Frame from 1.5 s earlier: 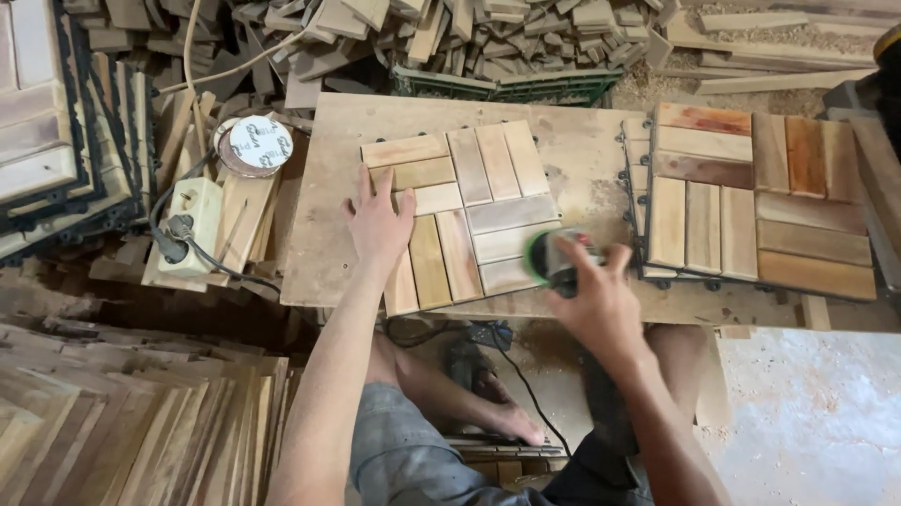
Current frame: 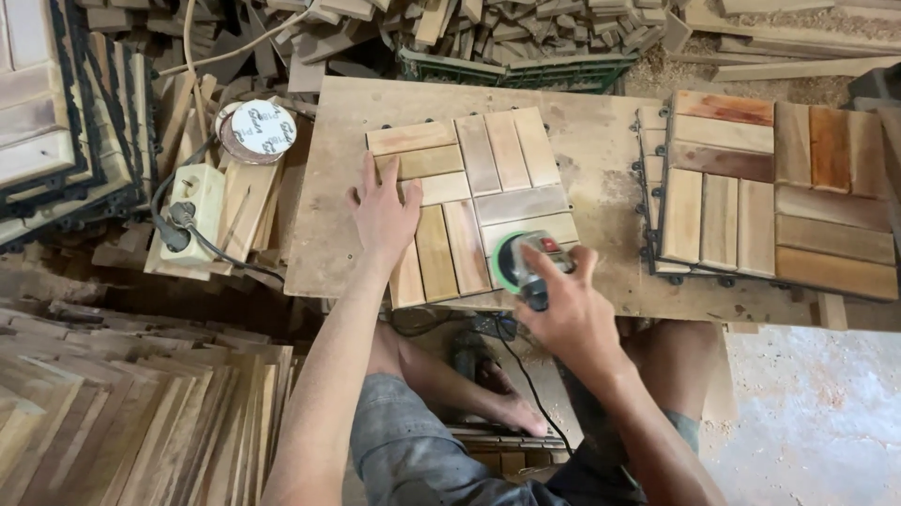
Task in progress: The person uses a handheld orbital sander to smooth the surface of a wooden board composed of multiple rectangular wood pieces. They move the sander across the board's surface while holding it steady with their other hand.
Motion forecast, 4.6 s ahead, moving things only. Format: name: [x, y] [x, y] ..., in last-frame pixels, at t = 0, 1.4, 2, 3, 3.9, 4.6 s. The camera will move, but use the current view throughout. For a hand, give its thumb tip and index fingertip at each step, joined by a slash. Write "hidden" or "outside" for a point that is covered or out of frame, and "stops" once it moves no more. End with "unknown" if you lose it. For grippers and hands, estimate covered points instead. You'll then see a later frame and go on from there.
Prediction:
handheld sander with green disc: [529, 266] [592, 247] [518, 262] [571, 250] [587, 247] [597, 244]
right hand: [513, 309]/[525, 255] [575, 283]/[594, 227] [505, 307]/[506, 248] [553, 290]/[569, 232] [569, 282]/[583, 227] [575, 279]/[596, 223]

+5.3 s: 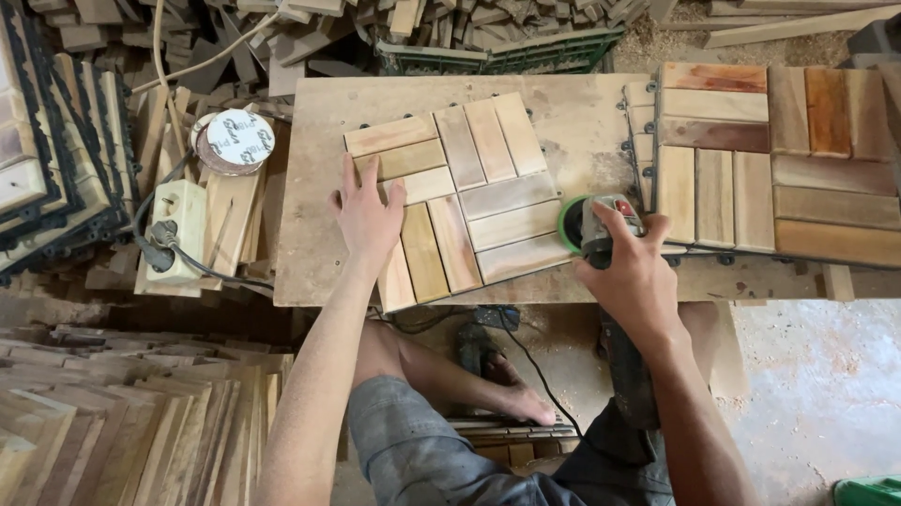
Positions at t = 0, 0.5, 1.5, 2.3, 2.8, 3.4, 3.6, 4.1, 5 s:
handheld sander with green disc: [598, 232] [611, 227] [500, 244] [575, 208] [494, 228] [525, 228] [484, 256] [547, 243] [545, 212]
pale wooden slat tile: [456, 198] [458, 198] [452, 185] [453, 188] [454, 176] [454, 171] [452, 182] [436, 222] [446, 191]
left hand: [399, 186]/[376, 160] [400, 187]/[378, 162] [398, 178]/[368, 153] [413, 196]/[394, 170] [409, 181]/[392, 162] [416, 165]/[398, 148] [415, 185]/[390, 161] [399, 221]/[377, 201] [399, 182]/[388, 175]
right hand: [578, 269]/[597, 209] [593, 264]/[599, 216] [490, 285]/[487, 231] [563, 246]/[577, 189] [489, 271]/[487, 216] [511, 273]/[518, 213] [479, 297]/[472, 239] [536, 277]/[547, 222] [535, 248]/[545, 191]

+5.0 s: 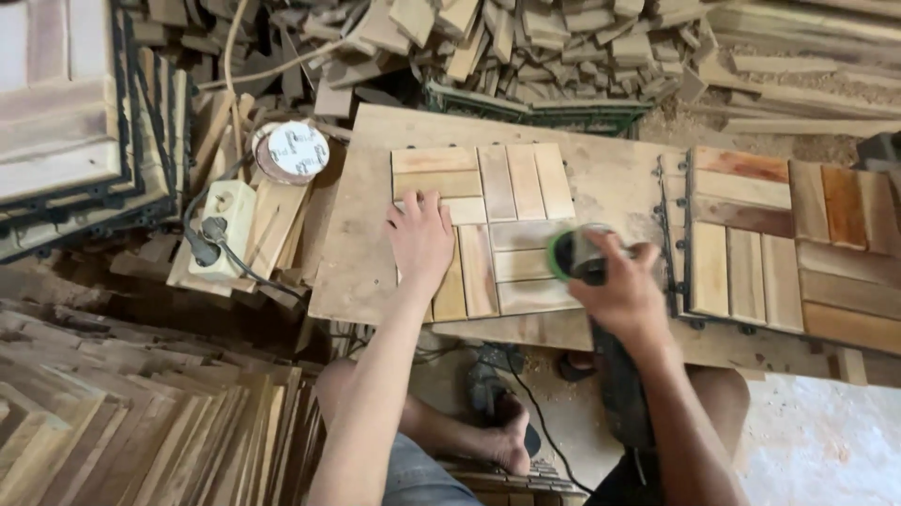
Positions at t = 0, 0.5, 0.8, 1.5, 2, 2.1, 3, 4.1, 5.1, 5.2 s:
handheld sander with green disc: [587, 259] [553, 232] [557, 221] [575, 218] [529, 225] [543, 226] [563, 222] [588, 222] [553, 228] [569, 228]
left hand: [444, 211]/[434, 203] [450, 212]/[422, 187] [455, 211]/[427, 185] stops
right hand: [573, 291]/[588, 239] [541, 261]/[545, 212] [542, 250]/[548, 200] [558, 249]/[566, 195] [519, 259]/[516, 207] [537, 253]/[536, 207] [553, 254]/[559, 203] [572, 251]/[583, 202] [548, 254]/[548, 204] [558, 256]/[561, 207]

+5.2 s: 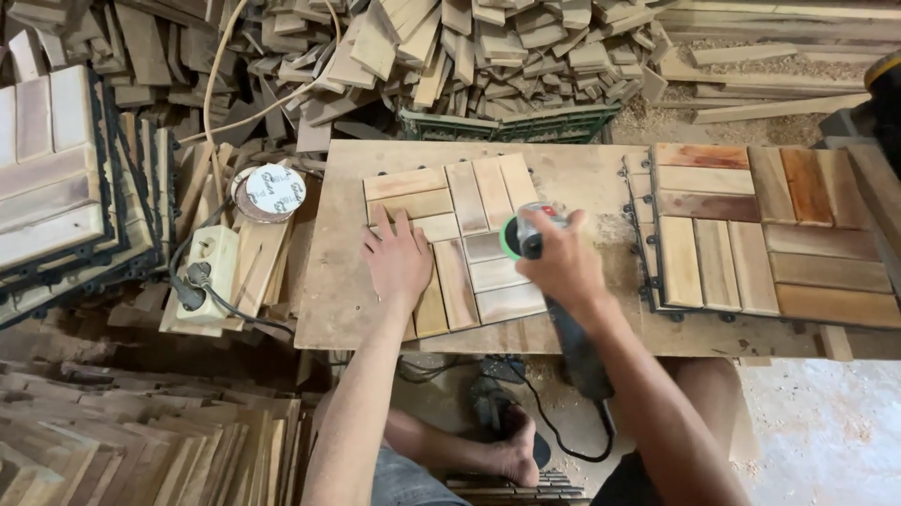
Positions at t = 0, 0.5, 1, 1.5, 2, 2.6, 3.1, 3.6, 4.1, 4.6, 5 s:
handheld sander with green disc: [535, 236] [541, 233] [497, 241] [543, 231] [515, 234] [537, 234] [526, 236] [510, 235] [547, 223] [491, 242] [551, 230]
right hand: [528, 264]/[525, 218] [534, 261]/[530, 215] [490, 275]/[478, 223] [536, 263]/[532, 215] [508, 266]/[506, 217] [527, 266]/[527, 216] [519, 266]/[519, 217] [504, 267]/[499, 218] [532, 254]/[539, 206] [489, 275]/[480, 227] [538, 261]/[544, 212]

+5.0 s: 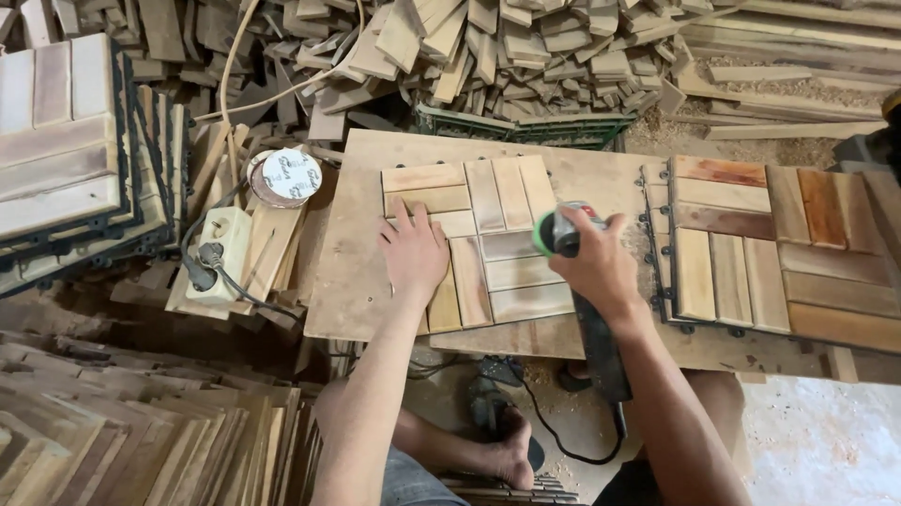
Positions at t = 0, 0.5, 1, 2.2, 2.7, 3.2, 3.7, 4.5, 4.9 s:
handheld sander with green disc: [569, 233] [520, 256] [588, 250] [531, 299] [567, 297] [622, 281] [609, 282] [529, 306] [598, 287]
pale wooden slat tile: [477, 238] [477, 239] [478, 238] [476, 238] [476, 240] [474, 239] [477, 236] [460, 247] [467, 239]
left hand: [436, 227]/[419, 209] [437, 228]/[418, 208] [436, 227]/[419, 208] [435, 228]/[416, 209] [434, 228]/[416, 210] [431, 264]/[389, 242] [417, 227]/[414, 200] [408, 246]/[387, 220] [432, 257]/[387, 225]
right hand: [554, 263]/[563, 215] [517, 290]/[513, 239] [577, 279]/[584, 231] [524, 347]/[520, 288] [549, 335]/[560, 279] [607, 315]/[618, 262] [599, 327]/[610, 264] [512, 344]/[521, 288] [593, 319]/[601, 262]

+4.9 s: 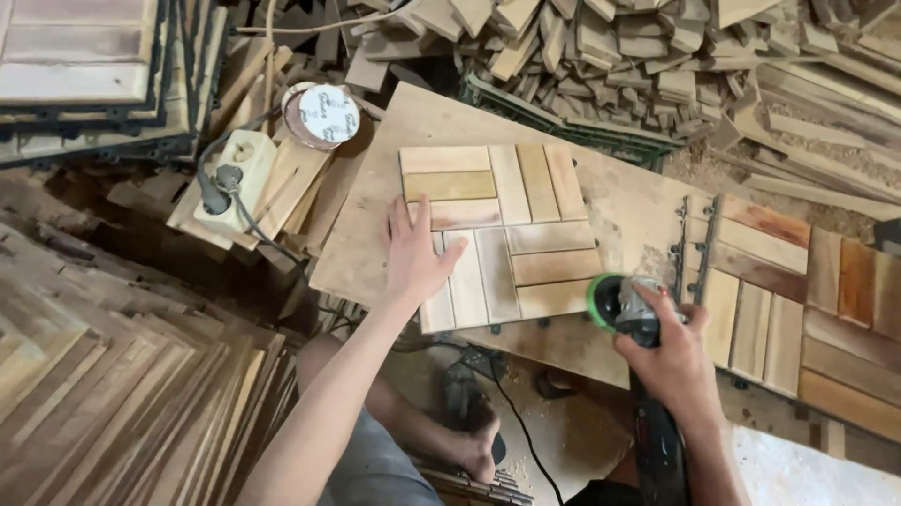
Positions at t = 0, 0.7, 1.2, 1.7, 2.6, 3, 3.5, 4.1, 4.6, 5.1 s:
handheld sander with green disc: [632, 311] [602, 307] [599, 294] [572, 302] [610, 301] [652, 293] [596, 286] [634, 292] [613, 282] [593, 285]
pale wooden slat tile: [503, 229] [529, 216] stops
left hand: [463, 239]/[423, 194] [481, 216]/[459, 179] [481, 217]/[460, 178] stops
right hand: [620, 343]/[640, 286] [589, 345]/[604, 291] [575, 332]/[603, 280] [560, 342]/[570, 284] [594, 337]/[612, 282] [635, 319]/[658, 272] [577, 320]/[593, 268] [616, 326]/[636, 275] [595, 313]/[613, 263] [576, 319]/[590, 268]

